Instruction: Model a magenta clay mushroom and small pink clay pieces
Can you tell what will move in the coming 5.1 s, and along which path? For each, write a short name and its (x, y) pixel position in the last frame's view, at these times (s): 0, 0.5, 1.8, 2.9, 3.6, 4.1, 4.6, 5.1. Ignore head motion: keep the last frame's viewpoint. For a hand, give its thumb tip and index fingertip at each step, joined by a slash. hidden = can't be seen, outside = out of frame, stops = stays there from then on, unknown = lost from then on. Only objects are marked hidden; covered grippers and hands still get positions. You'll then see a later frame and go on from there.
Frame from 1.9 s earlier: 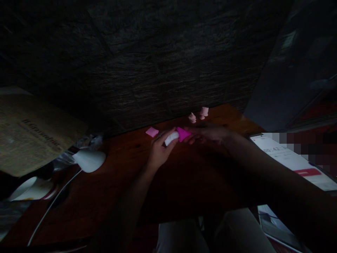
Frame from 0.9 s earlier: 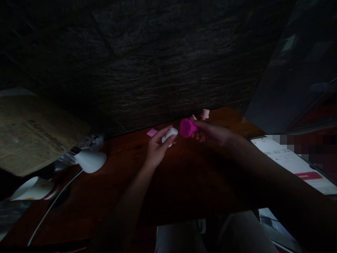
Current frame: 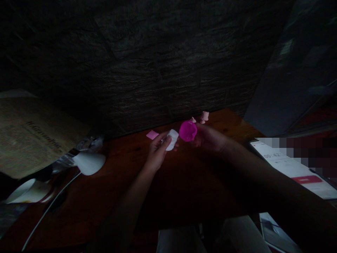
magenta clay mushroom cap: (188, 131) (183, 132) (180, 136) (181, 136) (185, 131) (184, 133) (184, 135) (182, 132)
white clay mushroom stem: (172, 140) (170, 138) (173, 144) (175, 147) (181, 144) (183, 148) (183, 148) (180, 149)
left hand: (171, 138)/(174, 134) (177, 140)/(173, 133) (174, 136)/(177, 138) (176, 138)/(181, 139) (180, 139)/(180, 138) (184, 144)/(184, 140) (185, 146)/(186, 140) (183, 144)/(183, 141)
right hand: (184, 124)/(189, 132) (184, 124)/(185, 134) (183, 130)/(180, 127) (183, 130)/(179, 124) (182, 128)/(181, 128) (184, 129)/(182, 124) (185, 127)/(182, 127) (181, 139)/(178, 118)

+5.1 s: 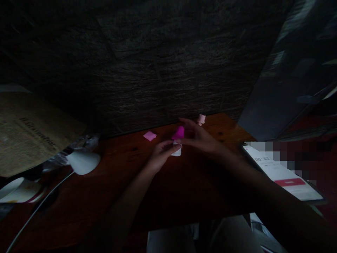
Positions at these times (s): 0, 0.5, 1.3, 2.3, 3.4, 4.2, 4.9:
magenta clay mushroom cap: (179, 134) (178, 133) (176, 132) (179, 132) (176, 140) (175, 136) (174, 140)
white clay mushroom stem: (176, 150) (176, 148) (177, 148) (167, 142) (168, 149) (168, 151) (170, 154)
left hand: (180, 145)/(180, 142) (180, 145)/(177, 142) (182, 147)/(179, 145) (170, 137)/(166, 131) (171, 137)/(171, 134) (173, 137)/(171, 132) (174, 139)/(179, 142)
right hand: (177, 141)/(176, 120) (175, 143)/(172, 126) (177, 139)/(172, 137) (178, 128)/(178, 128) (175, 133)/(171, 136) (177, 130)/(175, 132) (173, 132)/(172, 137)

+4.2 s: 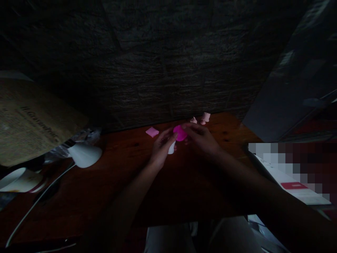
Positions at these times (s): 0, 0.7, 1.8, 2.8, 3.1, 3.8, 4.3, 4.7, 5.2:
magenta clay mushroom cap: (180, 133) (179, 137) (180, 135) (177, 133) (179, 133) (174, 130) (177, 136) (173, 133) (172, 133)
left hand: (178, 134)/(174, 129) (179, 136)/(182, 139) (176, 133)/(179, 136) (174, 132)/(175, 138) (182, 137)/(178, 135) (179, 135)/(175, 133) (178, 133)/(179, 135) (172, 129)/(176, 133) (172, 129)/(173, 131)
right hand: (182, 127)/(179, 129) (178, 129)/(177, 134) (180, 129)/(180, 138) (177, 142)/(175, 134) (181, 130)/(179, 134) (180, 131)/(181, 136) (179, 133)/(186, 146) (183, 125)/(183, 138) (184, 125)/(184, 127)

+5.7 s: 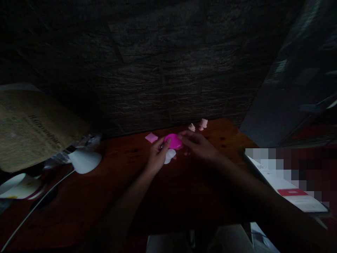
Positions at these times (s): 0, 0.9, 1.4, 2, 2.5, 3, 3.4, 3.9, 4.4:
magenta clay mushroom cap: (173, 141) (177, 141) (179, 142) (182, 145) (180, 143) (181, 133) (176, 139) (178, 139) (181, 138)
white clay mushroom stem: (170, 156) (173, 159) (172, 160) (174, 162) (171, 158) (174, 148) (178, 150) stops
left hand: (172, 139)/(175, 140) (180, 145)/(179, 141) (180, 146)/(179, 141) (183, 151)/(183, 145) (173, 139)/(177, 142) (179, 150)/(177, 139) (181, 151)/(179, 143) (180, 150)/(179, 148) (179, 152)/(179, 147)
right hand: (177, 138)/(174, 138) (178, 136)/(182, 143) (179, 134)/(181, 141) (178, 135)/(179, 148) (179, 133)/(178, 147) (181, 135)/(180, 124) (177, 145)/(175, 133) (179, 145)/(176, 134) (180, 139)/(179, 133)

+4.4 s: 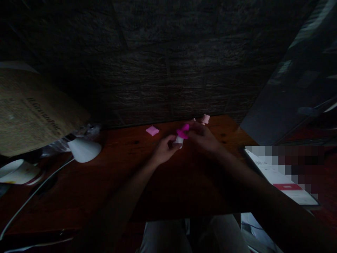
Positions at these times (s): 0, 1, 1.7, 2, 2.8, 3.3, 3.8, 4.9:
magenta clay mushroom cap: (183, 131) (179, 136) (177, 139) (175, 135) (168, 130) stops
white clay mushroom stem: (179, 141) (180, 148) (180, 149) (179, 146) (176, 138) stops
left hand: (180, 145)/(180, 140) (184, 149)/(180, 149) (183, 149)/(180, 146) (181, 147)/(179, 140) (178, 138)/(175, 130) (167, 127)/(169, 127) (169, 128)/(172, 129) (168, 128)/(170, 130)
right hand: (183, 132)/(182, 126) (180, 136)/(176, 128) (179, 142)/(173, 132) (183, 128)/(179, 127) (178, 143)/(175, 139) (176, 139)/(176, 136) (176, 137)/(175, 138) (175, 139)/(173, 136)

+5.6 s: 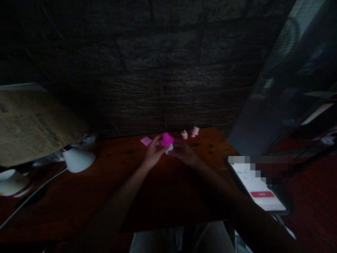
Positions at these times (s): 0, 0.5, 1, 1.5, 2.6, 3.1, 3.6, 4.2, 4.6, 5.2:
magenta clay mushroom cap: (167, 139) (175, 129) (171, 129) (172, 128) (172, 128) (172, 128) (169, 130) (172, 128) stops
white clay mushroom stem: (169, 148) (176, 137) (173, 137) stops
left hand: (170, 145)/(164, 134) (180, 140)/(174, 126) (173, 139)/(166, 125) (174, 140)/(162, 125) (173, 149)/(170, 136) (171, 154)/(170, 138) (169, 158)/(171, 141) (170, 154)/(172, 138) (173, 148)/(171, 138) (174, 140)/(174, 137)
right hand: (167, 152)/(168, 141) (171, 156)/(170, 157) (171, 156)/(169, 157) (170, 158)/(170, 158) (171, 158)/(169, 160) stops

